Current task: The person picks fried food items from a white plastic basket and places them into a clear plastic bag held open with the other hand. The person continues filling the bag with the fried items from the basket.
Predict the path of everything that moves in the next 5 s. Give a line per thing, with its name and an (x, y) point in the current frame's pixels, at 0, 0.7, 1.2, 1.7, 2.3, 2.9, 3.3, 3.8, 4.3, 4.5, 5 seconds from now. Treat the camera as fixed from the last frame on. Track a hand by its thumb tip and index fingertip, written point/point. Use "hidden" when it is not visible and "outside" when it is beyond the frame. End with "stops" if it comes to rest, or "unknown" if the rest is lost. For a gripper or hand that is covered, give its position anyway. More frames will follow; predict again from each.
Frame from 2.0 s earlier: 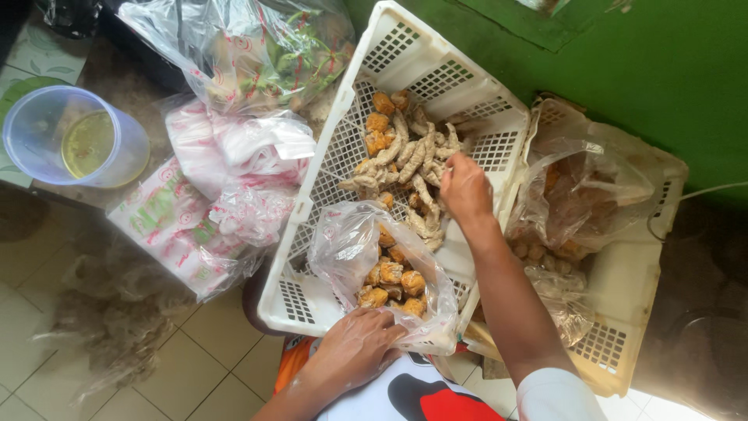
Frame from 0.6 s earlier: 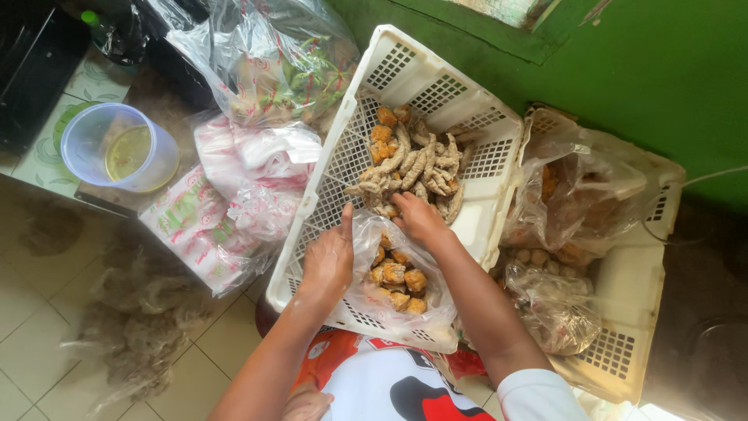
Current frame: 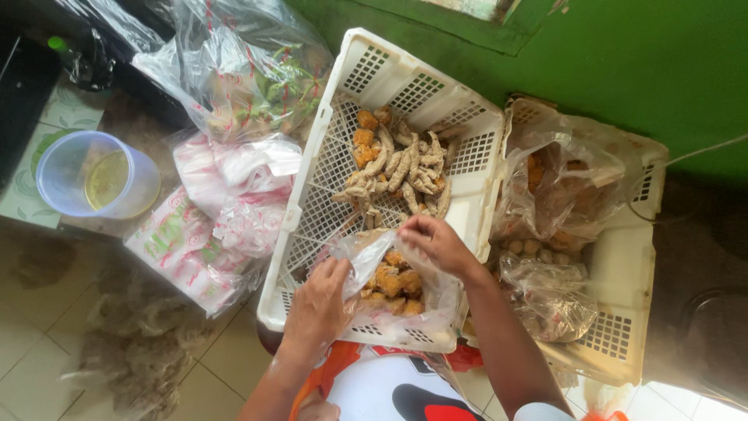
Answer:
golden fried tofu piece: (439, 184) (400, 201) hidden hidden hidden hidden hidden hidden hidden hidden hidden
golden fried tofu piece: hidden hidden hidden hidden (372, 179) (373, 173) (416, 209) hidden hidden hidden hidden
golden fried tofu piece: hidden hidden hidden hidden (356, 182) (356, 182) (356, 182) (356, 182) (379, 184) (371, 281) hidden
left hand: (355, 297)/(348, 275) (354, 274)/(332, 242) (338, 290)/(340, 261) (334, 288)/(339, 263) (348, 286)/(349, 256) (355, 277)/(355, 235) (364, 279)/(356, 238) (340, 286)/(347, 248) (339, 281)/(338, 244) stops
right hand: (398, 237)/(394, 237) (401, 206)/(408, 198) (400, 222)/(398, 227) (360, 209)/(367, 188) (381, 305)/(386, 290) (383, 192)/(369, 173) (422, 216)/(421, 199) (372, 194)/(370, 189) (372, 189)/(388, 182) (368, 290)/(378, 273) (357, 172)/(361, 140)

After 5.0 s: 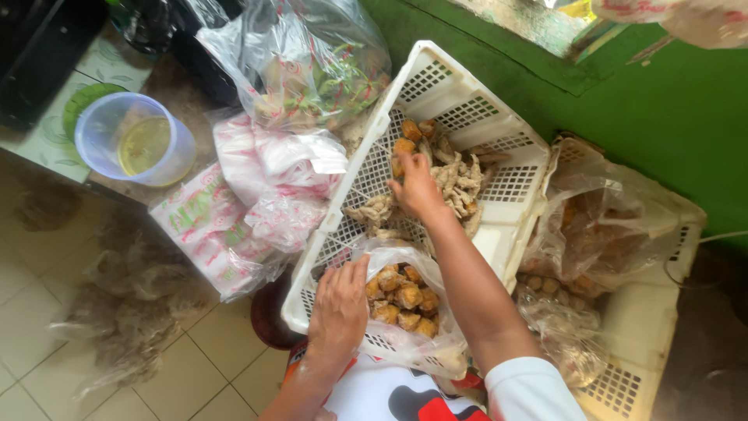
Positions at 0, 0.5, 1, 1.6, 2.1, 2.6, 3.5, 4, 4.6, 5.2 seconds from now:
golden fried tofu piece: (399, 167) (424, 257) hidden hidden hidden hidden hidden hidden hidden hidden
golden fried tofu piece: (415, 163) (415, 163) (415, 163) (429, 192) hidden hidden hidden hidden hidden hidden
golden fried tofu piece: (403, 147) (403, 147) (403, 147) (403, 147) (403, 147) (398, 149) (407, 286) hidden hidden hidden
golden fried tofu piece: (410, 130) (410, 130) (410, 130) (410, 130) (410, 130) (410, 130) (410, 130) (411, 133) (393, 300) hidden
right hand: (391, 178)/(401, 148) (413, 267)/(418, 249) (419, 196)/(418, 189) (419, 201)/(429, 183) (424, 283)/(407, 271) (387, 157)/(405, 111) (410, 272)/(404, 264) (405, 144)/(410, 112) (388, 325)/(381, 287) (445, 242)/(445, 239)

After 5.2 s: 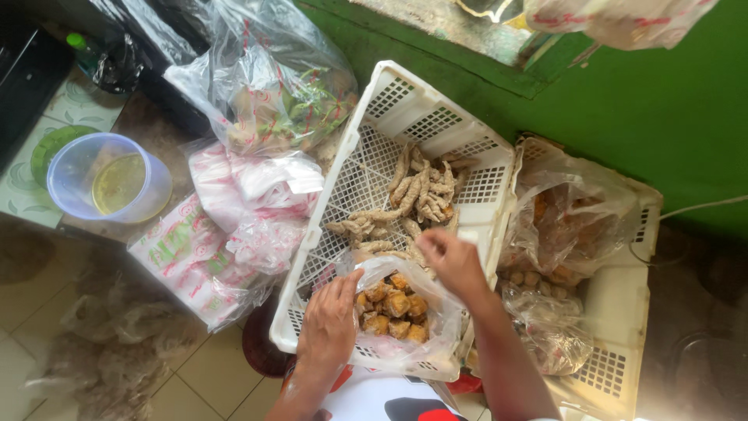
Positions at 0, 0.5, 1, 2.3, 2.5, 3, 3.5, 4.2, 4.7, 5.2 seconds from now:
golden fried tofu piece: (449, 212) (435, 224) hidden hidden hidden hidden hidden hidden hidden hidden
right hand: (425, 248)/(424, 246) (436, 232)/(441, 213) (418, 246)/(417, 246) (425, 243)/(423, 244) (422, 243)/(422, 241) (421, 254)/(422, 239) (413, 223)/(405, 214) (386, 208)/(393, 187) (443, 217)/(442, 204) (407, 206)/(411, 195)

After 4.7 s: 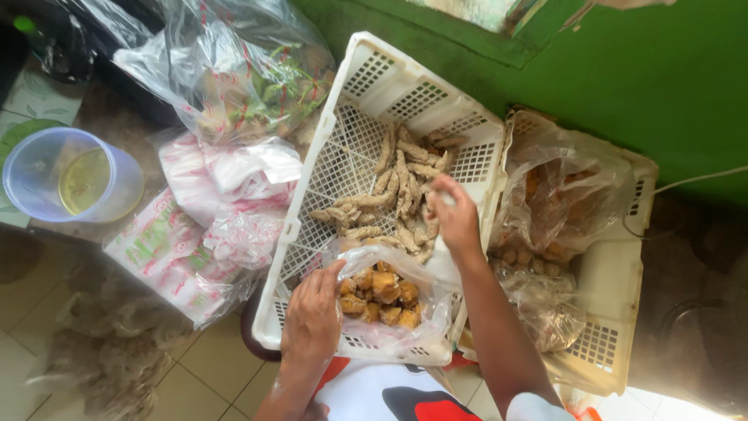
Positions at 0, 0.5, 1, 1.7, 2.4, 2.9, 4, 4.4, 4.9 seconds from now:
golden fried tofu piece: hidden hidden hidden hidden (417, 188) (375, 279) hidden hidden hidden
right hand: (432, 197)/(432, 183) (396, 188)/(399, 175) (421, 183)/(428, 162) (370, 290)/(371, 278) (408, 190)/(421, 180) (362, 288)/(362, 268) (394, 264)/(388, 254) (423, 189)/(419, 181) (413, 192)/(419, 183)

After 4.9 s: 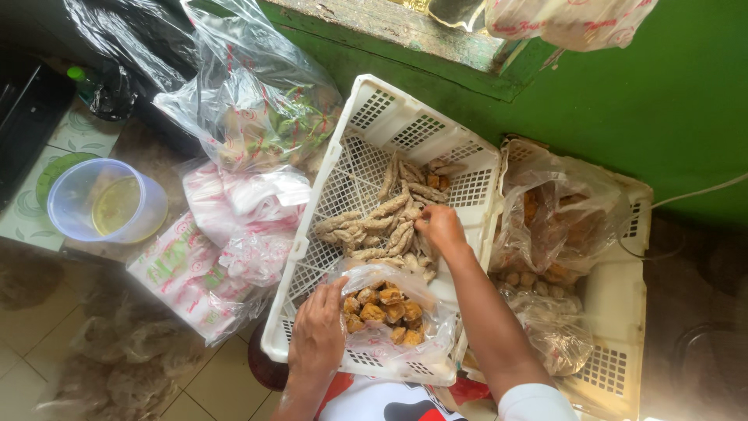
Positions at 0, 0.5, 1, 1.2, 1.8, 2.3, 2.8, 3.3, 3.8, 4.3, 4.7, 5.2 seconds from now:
golden fried tofu piece: (435, 181) (435, 181) (435, 181) (435, 181) (429, 183) (430, 186) (395, 310) hidden hidden hidden hidden hidden
left hand: (332, 305)/(339, 276) (338, 303)/(343, 278) (345, 306)/(348, 280) (341, 309)/(346, 281) (331, 304)/(333, 278) (333, 301)/(336, 275) (337, 302)/(341, 277) (334, 304)/(338, 278) (340, 312)/(335, 276) (344, 309)/(332, 273) (352, 306)/(351, 286) (347, 312)/(339, 290)
right hand: (418, 218)/(424, 210) (422, 225)/(420, 207) (388, 317)/(380, 311) (382, 301)/(372, 298) (420, 187)/(428, 173) (421, 191)/(429, 177) (382, 334)/(388, 302) (376, 362)/(361, 330) (489, 305)/(482, 309) (480, 294)/(483, 281) (389, 331)/(384, 306) (425, 371)/(431, 364)

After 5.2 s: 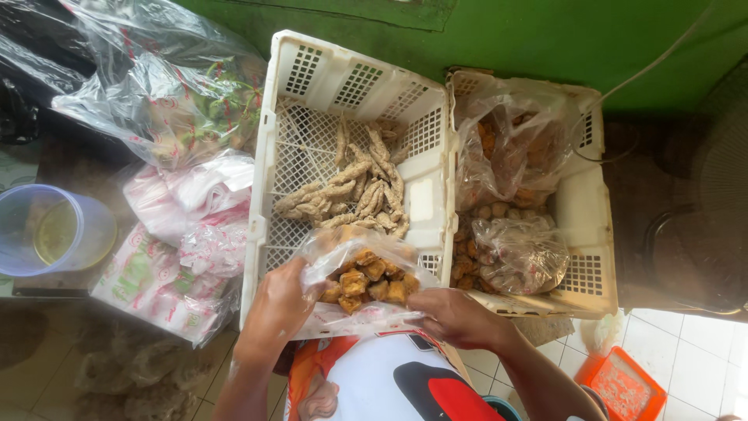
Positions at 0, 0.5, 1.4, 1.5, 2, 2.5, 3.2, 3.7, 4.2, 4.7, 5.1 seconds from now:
clear plastic bag of fried tofu: (365, 278) (373, 211) (355, 145) (354, 154) (339, 145) (325, 150) stops
clear plastic bag of gray meatballs: (518, 249) (518, 249) (518, 249) (518, 249) (518, 249) (505, 257) (571, 231) (691, 284) (645, 290) (506, 238) (502, 234)
left hand: (323, 283)/(311, 264) (309, 119)/(321, 128) (299, 81)/(308, 81) (312, 101)/(320, 105) (290, 117)/(281, 108) (274, 229)/(238, 185) (538, 278)/(543, 204) (480, 278)/(482, 233) (461, 278)/(466, 253) (498, 312)/(491, 284) (325, 322)/(326, 300)
right hand: (412, 320)/(418, 312) (448, 192)/(479, 218) (404, 174)/(407, 178) (387, 205)/(395, 202) (452, 209)/(445, 211) (533, 271)/(535, 259) (641, 210)/(647, 217) outside outside (556, 255)/(544, 239) (541, 251)/(537, 232)

